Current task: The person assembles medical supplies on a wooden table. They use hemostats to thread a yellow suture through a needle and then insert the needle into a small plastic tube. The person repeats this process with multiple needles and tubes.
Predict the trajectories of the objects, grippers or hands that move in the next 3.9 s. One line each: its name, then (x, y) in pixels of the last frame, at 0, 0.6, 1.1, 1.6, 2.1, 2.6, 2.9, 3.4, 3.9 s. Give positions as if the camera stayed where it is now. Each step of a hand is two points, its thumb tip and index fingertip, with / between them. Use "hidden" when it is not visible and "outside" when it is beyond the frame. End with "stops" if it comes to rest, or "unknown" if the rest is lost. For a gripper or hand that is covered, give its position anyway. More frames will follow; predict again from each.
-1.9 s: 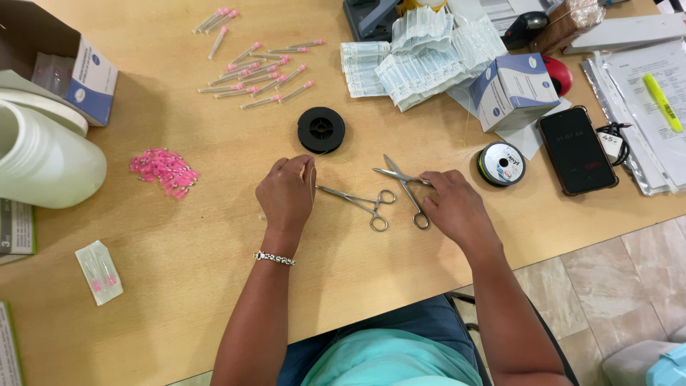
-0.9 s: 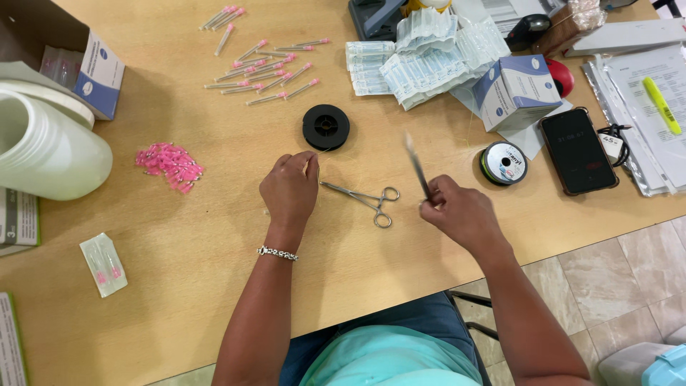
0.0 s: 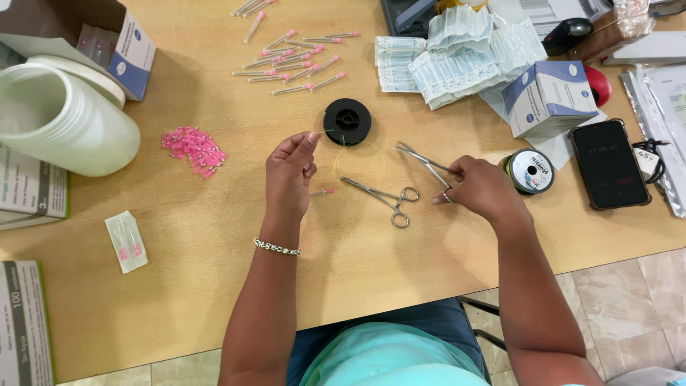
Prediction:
yellow suture thread: (339, 159) (338, 157) (413, 144) (363, 141) (344, 179) (326, 215) (324, 212) (320, 222) (316, 206)
needle with pink hub: (322, 192) (322, 192) (308, 169) (296, 148) (268, 153) (289, 154) (299, 154) stops
left hand: (316, 133)/(318, 132) (331, 148)/(335, 145) (326, 198)/(323, 180) (303, 149)/(301, 142) (249, 135)/(246, 127) (267, 138)/(259, 132) (276, 139)/(271, 137) (284, 141)/(281, 140) (288, 142)/(284, 140)
right hand: (435, 201)/(447, 176) (342, 153)/(342, 142) (417, 113)/(418, 115) (369, 138)/(367, 139) (334, 164)/(334, 163) (336, 162)/(336, 160) (337, 167)/(336, 166) (337, 168)/(335, 170) (327, 168)/(333, 166)

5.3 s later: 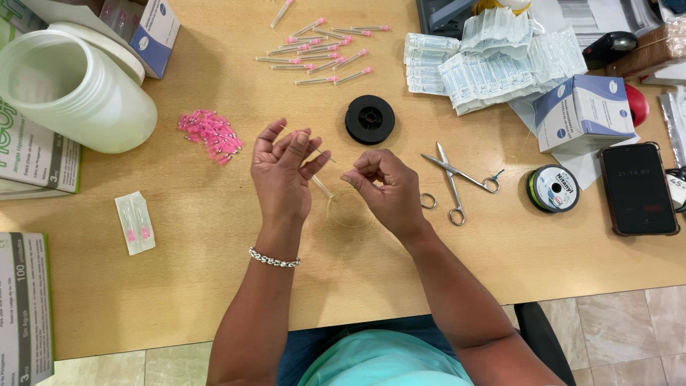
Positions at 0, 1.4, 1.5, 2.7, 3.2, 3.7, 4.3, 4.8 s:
yellow suture thread: (338, 220) (371, 231) (376, 236) (378, 238) (370, 233) (374, 158) (368, 166) (369, 166)
needle with pink hub: (324, 155) (363, 187) (360, 185) (366, 195) stops
left hand: (303, 133)/(285, 123) (365, 171)/(366, 166) (363, 168)/(364, 162) (368, 173)/(366, 170) stops
right hand: (347, 172)/(357, 163) (403, 132)/(402, 132) (430, 118)/(438, 116) (374, 155)/(372, 148) (377, 152)/(377, 152) (381, 151)/(380, 146) (370, 159)/(369, 159) (373, 159)/(369, 156)

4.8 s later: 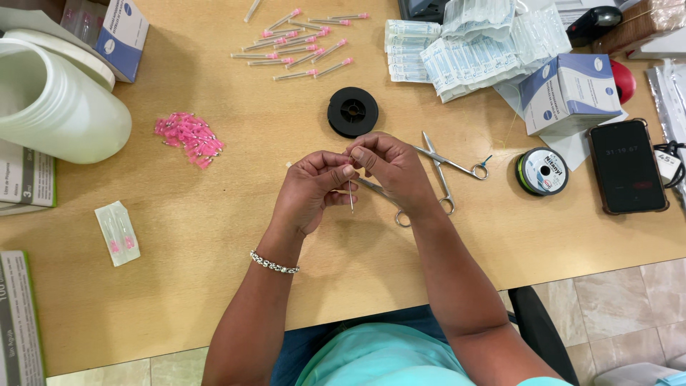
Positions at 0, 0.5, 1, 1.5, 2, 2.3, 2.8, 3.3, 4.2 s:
steel hemostat forceps: (386, 194) (386, 189) (389, 207) (353, 194) (321, 163) (323, 164) (326, 166) (328, 169) (330, 172)
yellow suture thread: (352, 159) (289, 91) (233, 125) (251, 121) (254, 122) (259, 120) (262, 115) (265, 116) (268, 118)
needle with pink hub: (350, 193) (299, 140) (293, 118) (295, 116) (315, 119) (322, 122) (326, 124) (326, 126) (328, 132)
left hand: (351, 165)/(350, 161) (268, 130)/(270, 128) (271, 131)/(267, 128) (276, 129)/(274, 129) (295, 133)/(291, 133) (291, 130)/(293, 127) (281, 129)/(295, 125) (299, 134)/(302, 131) (302, 137)/(309, 138)
right hand: (355, 151)/(351, 148) (404, 216)/(402, 192) (411, 233)/(413, 208) (339, 232)/(352, 213) (315, 198)/(324, 197) (315, 200)/(324, 199) (316, 199)/(326, 200) (318, 198)/(329, 198) (316, 203)/(332, 207)

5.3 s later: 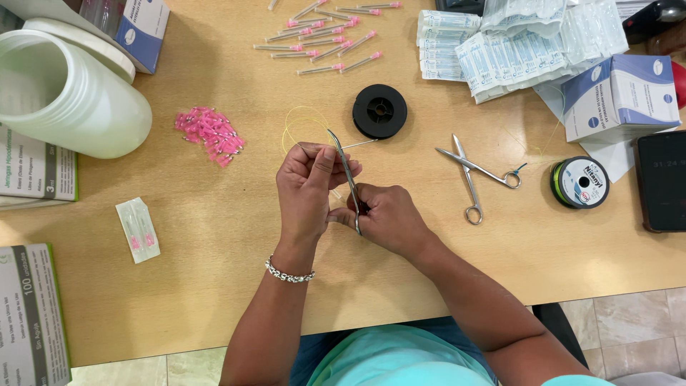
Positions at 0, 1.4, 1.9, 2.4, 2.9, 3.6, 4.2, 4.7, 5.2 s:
steel hemostat forceps: (350, 182) (392, 213) stops
yellow suture thread: (301, 118) (311, 130) (385, 148) hidden hidden (347, 175) (375, 120) (385, 125) (376, 139)
needle with pink hub: (357, 145) (358, 130) (389, 173) hidden hidden hidden hidden (372, 150) (375, 172)
left hand: (328, 147)/(332, 153) (328, 151)/(339, 150) (375, 171)/(381, 173) (186, 131)/(192, 131) (212, 120)/(212, 118) (334, 151)/(331, 149) (346, 175)/(346, 187) (357, 172)/(357, 165) (366, 180)/(368, 176)
right hand: (332, 213)/(355, 214) (412, 235)/(402, 200) (408, 177)/(406, 181) (652, 176)/(655, 181) outside (356, 150)/(356, 156) (375, 162)/(368, 176) (386, 150)/(373, 150) (379, 154)/(377, 159)

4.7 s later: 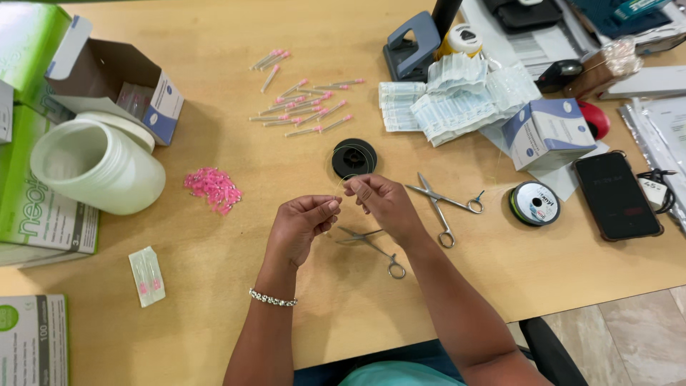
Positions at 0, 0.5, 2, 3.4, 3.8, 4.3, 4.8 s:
steel scissors: (441, 202) (441, 202) (441, 202) (441, 202) (434, 211) (411, 246) (392, 237)
yellow suture thread: (354, 164) (347, 176) (359, 173) (350, 171) (350, 173) (342, 180) (338, 180)
needle with pink hub: (345, 184) (350, 203) (345, 204) (355, 205) (362, 189) (366, 193) (371, 195)
left hand: (336, 205)/(336, 200) (343, 209)/(345, 207) (347, 210)/(346, 208) (352, 190)/(352, 191) (359, 189)/(357, 190) (356, 191)/(354, 193) (361, 194)/(356, 196)
right hand: (355, 182)/(346, 184) (351, 187)/(350, 191) (350, 187)/(347, 190) (447, 238)/(455, 218) (458, 238)/(458, 219) (391, 273)/(411, 261) (371, 270)/(392, 263)

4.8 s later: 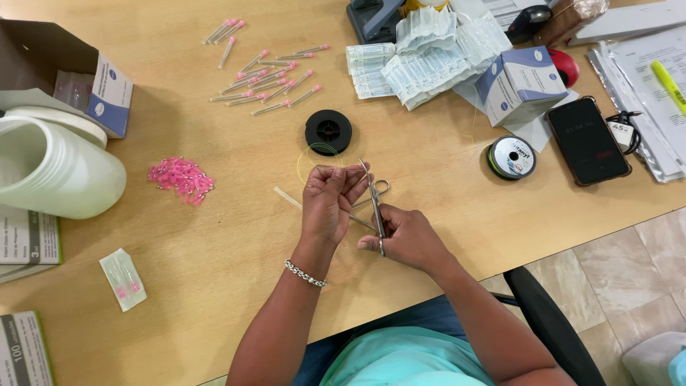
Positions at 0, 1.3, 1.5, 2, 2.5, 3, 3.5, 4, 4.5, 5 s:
steel scissors: (376, 208) (422, 163) stops
yellow suture thread: (315, 157) (320, 153) (331, 155) (335, 145) (337, 145) (332, 149) (334, 149) (332, 151) (323, 150) (304, 153)
needle with pink hub: (350, 168) (342, 160) (345, 167) (333, 187) (337, 185) (337, 185) (334, 183) (336, 185) (322, 187) (309, 186)
left hand: (340, 168)/(336, 171) (350, 173)/(348, 163) (349, 176)/(347, 168) (334, 185)/(332, 183) (335, 186)/(333, 183) (338, 188)/(335, 185) (338, 188)/(334, 185) (337, 188)/(333, 184) (319, 183)/(316, 181) (304, 172)/(303, 171)
right hand: (359, 244)/(379, 234) (413, 182)/(418, 155) (359, 167)/(352, 160) (324, 171)/(322, 174) (328, 167)/(326, 171) (328, 173)/(327, 173) (330, 172)/(331, 173) (329, 169)/(330, 171) (347, 168)/(335, 152) (371, 223)/(367, 195)

